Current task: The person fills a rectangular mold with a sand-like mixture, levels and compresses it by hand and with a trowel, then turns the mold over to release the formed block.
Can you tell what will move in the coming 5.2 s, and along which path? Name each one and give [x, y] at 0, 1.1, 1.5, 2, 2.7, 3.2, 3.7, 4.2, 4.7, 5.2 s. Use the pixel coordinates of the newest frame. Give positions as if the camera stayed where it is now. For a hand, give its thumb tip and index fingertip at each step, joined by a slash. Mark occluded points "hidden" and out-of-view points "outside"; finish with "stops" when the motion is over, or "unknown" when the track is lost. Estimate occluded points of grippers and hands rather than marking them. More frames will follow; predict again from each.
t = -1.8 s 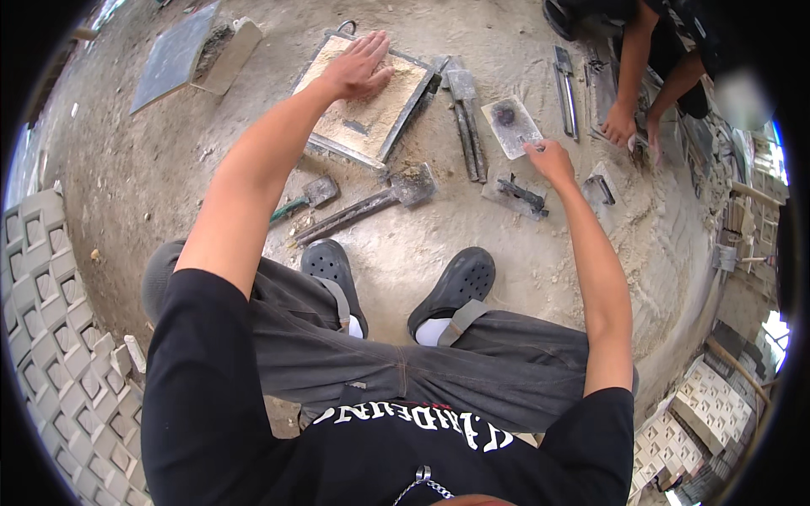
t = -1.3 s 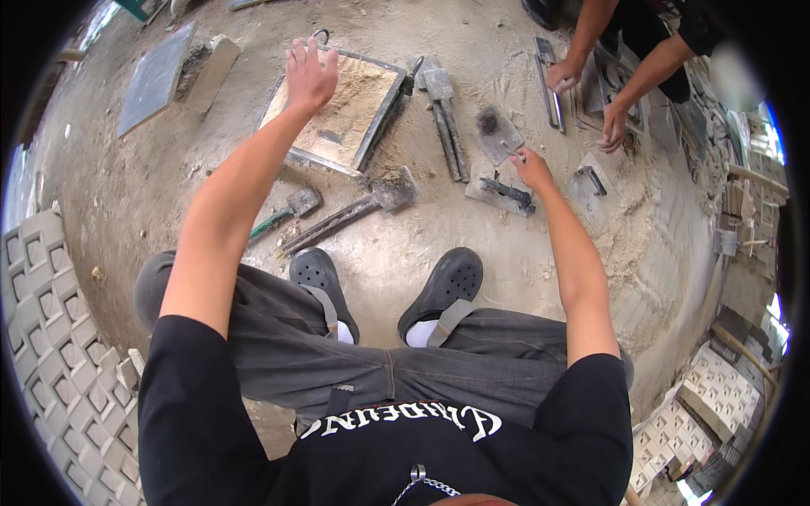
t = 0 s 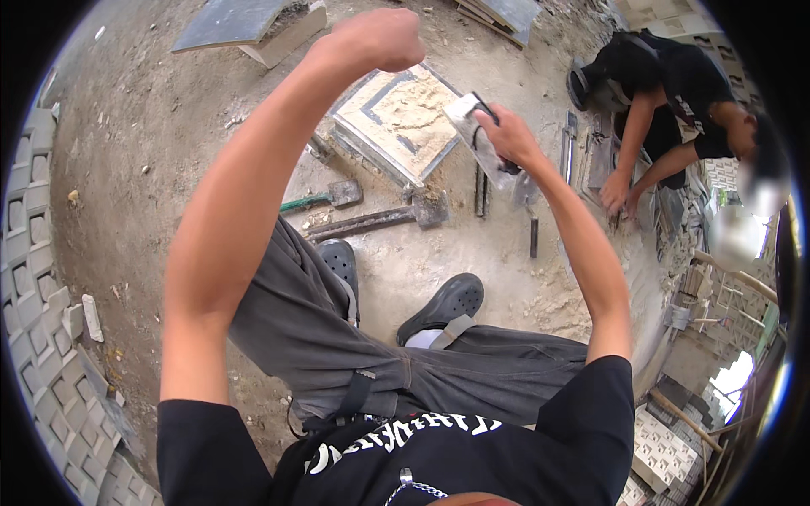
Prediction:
black-handled finishing trowel: [489, 142] [428, 98] [435, 105] [425, 99] [424, 111] [414, 116] [403, 116] [396, 126] [414, 123] [422, 113]
left hand: [404, 48]/[399, 45] outside outside outside outside outside outside outside outside outside
right hand: [477, 112]/[483, 122] [411, 67]/[428, 76] [421, 78]/[436, 87] [409, 80]/[426, 86] [395, 87]/[415, 94] [390, 93]/[410, 100] [379, 91]/[400, 97] [369, 104]/[391, 115] [389, 99]/[411, 107] [397, 92]/[418, 102]

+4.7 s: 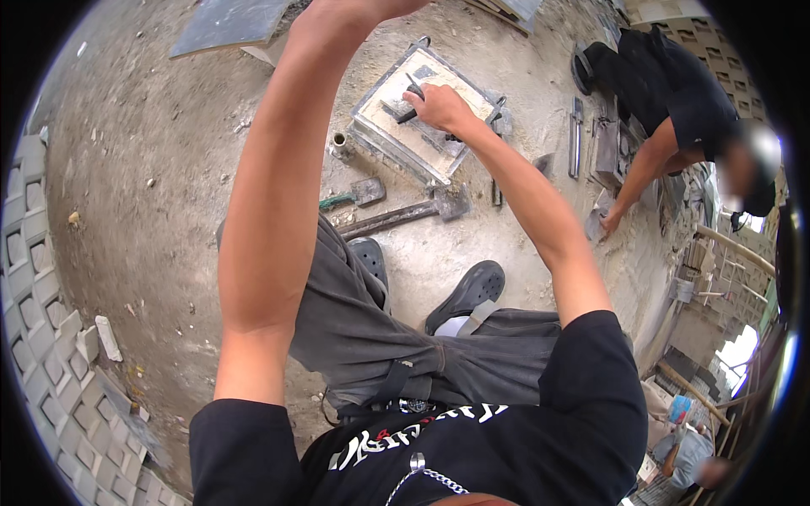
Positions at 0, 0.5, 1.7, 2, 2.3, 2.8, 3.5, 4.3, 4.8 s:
black-handled finishing trowel: [430, 118] [437, 107] [444, 93] [443, 99] [441, 102] [423, 119] [464, 120] [582, 207] [584, 216]
left hand: outside outside outside outside outside outside [422, 58]/[417, 53] [444, 168]/[417, 130] [459, 165]/[424, 129]
right hand: [405, 95]/[426, 101] [412, 87]/[431, 95] [428, 72]/[446, 83] [421, 79]/[439, 95] [420, 81]/[437, 88] [401, 97]/[420, 105] [454, 98]/[459, 114] [581, 182]/[587, 193] [584, 196]/[588, 205]

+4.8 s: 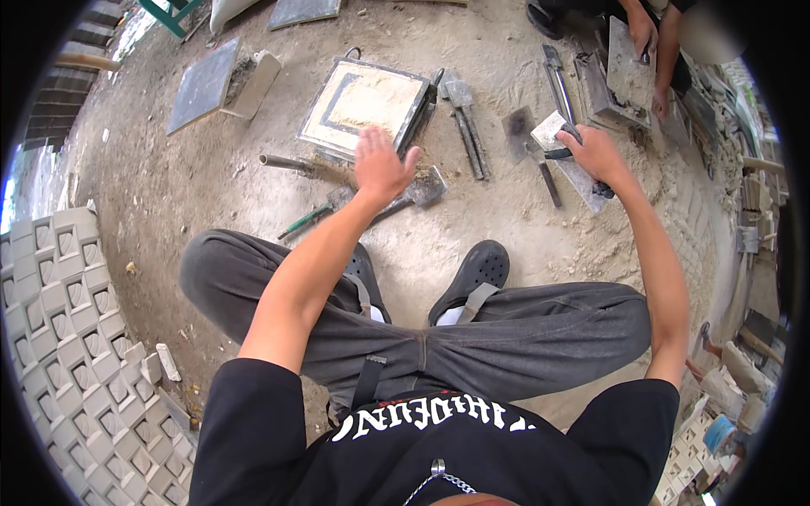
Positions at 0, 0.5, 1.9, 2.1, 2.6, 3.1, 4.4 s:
black-handled finishing trowel: [573, 159] [580, 170] [391, 81] [382, 92] [376, 93] [367, 117] [368, 127]
left hand: [416, 148]/[375, 127] [390, 105]/[366, 77] [292, 76]/[287, 67] [263, 75]/[260, 66] [247, 64]/[246, 58] [239, 56]/[239, 49] [238, 40]/[239, 39]
right hand: [560, 134]/[577, 146] [566, 144]/[582, 154] [367, 72]/[398, 79] [349, 83]/[379, 82] [345, 85]/[375, 83] [339, 110]/[366, 108] [335, 111]/[364, 112]

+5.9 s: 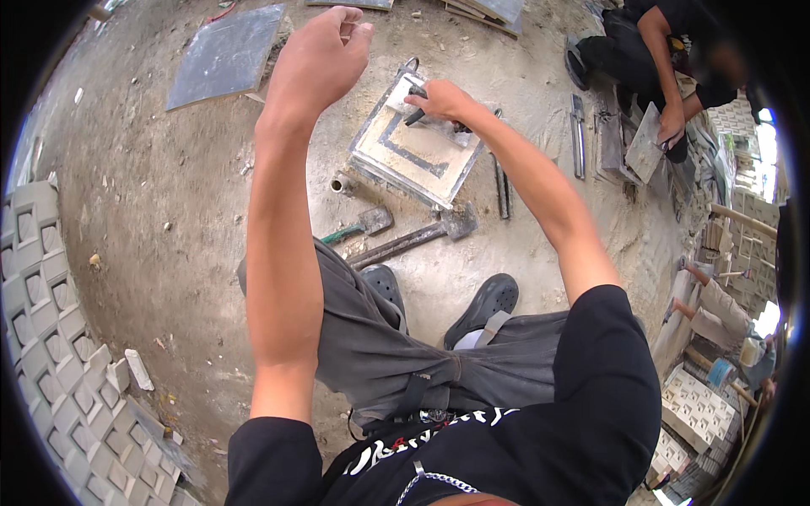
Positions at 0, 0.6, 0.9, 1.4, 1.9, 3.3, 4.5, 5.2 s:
black-handled finishing trowel: [434, 110] [435, 120] [416, 143] [403, 154] [403, 156] [551, 285] [537, 300] [538, 300]
left hand: [364, 26]/[350, 19] [356, 17]/[342, 15] [355, 15]/[341, 12] [363, 16]/[348, 10] [358, 16]/[344, 12] [439, 107]/[403, 81] [483, 151]/[468, 117] [511, 205]/[507, 164]
right hand: [403, 99]/[429, 104] [405, 102]/[433, 112] [387, 123]/[412, 128] [372, 141]/[396, 142] [372, 142]/[396, 144] [548, 271]/[549, 279] [537, 285]/[537, 294] [538, 284]/[537, 293]

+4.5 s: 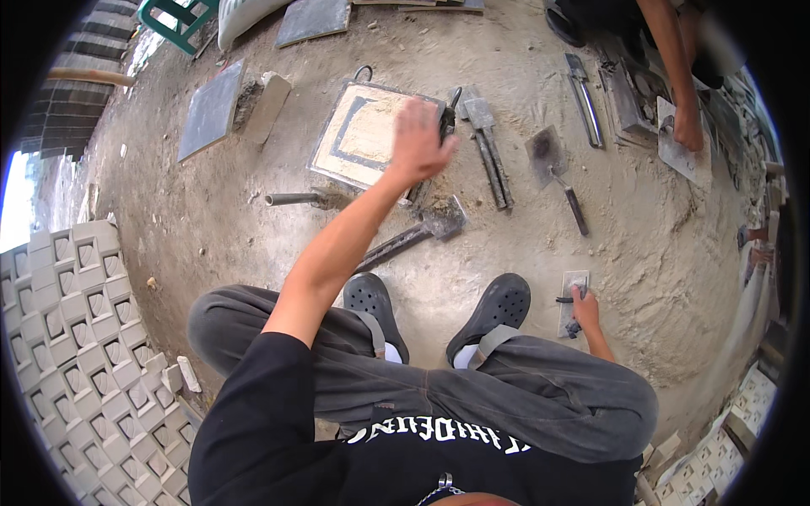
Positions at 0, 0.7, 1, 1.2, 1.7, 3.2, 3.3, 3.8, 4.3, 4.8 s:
left hand: [451, 136]/[428, 105] [489, 188]/[477, 143] [416, 166]/[372, 156] [433, 181]/[396, 160] [417, 176]/[383, 155] [456, 132]/[435, 95] [438, 105]/[399, 82] [474, 159]/[484, 207] unknown
right hand: [574, 285]/[577, 297] [574, 284]/[576, 296] [574, 283]/[577, 296] [574, 283]/[577, 296] [574, 282]/[577, 296] [572, 284]/[578, 297] [572, 284]/[581, 293] [628, 292]/[621, 305] unknown

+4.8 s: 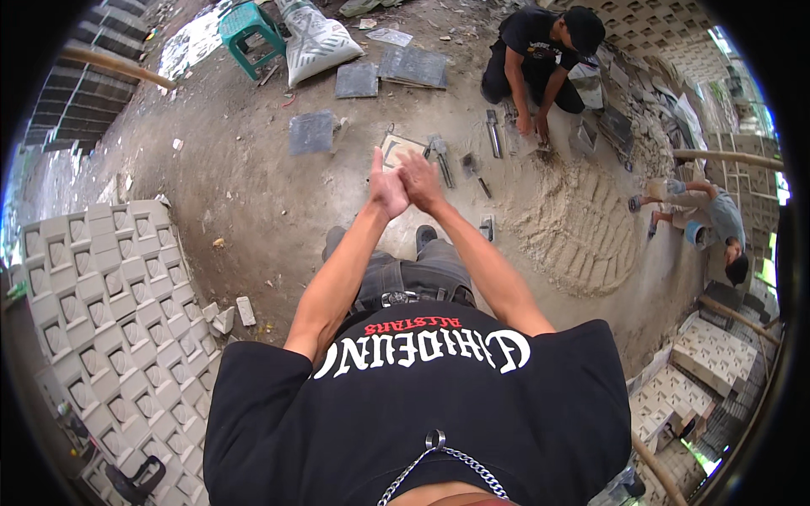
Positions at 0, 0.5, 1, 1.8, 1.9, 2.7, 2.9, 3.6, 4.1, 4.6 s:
gray square board: [420, 67] [420, 67] [420, 67] [420, 67] [420, 67] [420, 67] [420, 67] [424, 69] [421, 81] [449, 145]
left hand: [372, 149]/[413, 156] [209, 221]/[211, 224] [205, 154]/[209, 162] [216, 119]/[218, 127] [217, 113]/[218, 120] [378, 43]/[371, 46] [393, 63]/[387, 67] [410, 73]/[397, 73] [413, 70]/[398, 71] [457, 122]/[453, 119]
right hand: [401, 172]/[402, 157] [455, 315]/[451, 319] [352, 308]/[349, 306] [354, 246]/[350, 248] [345, 248]/[343, 249] [259, 210]/[257, 211] [308, 184]/[307, 187] [437, 90]/[448, 95] [418, 97]/[424, 102] [437, 150]/[450, 166]

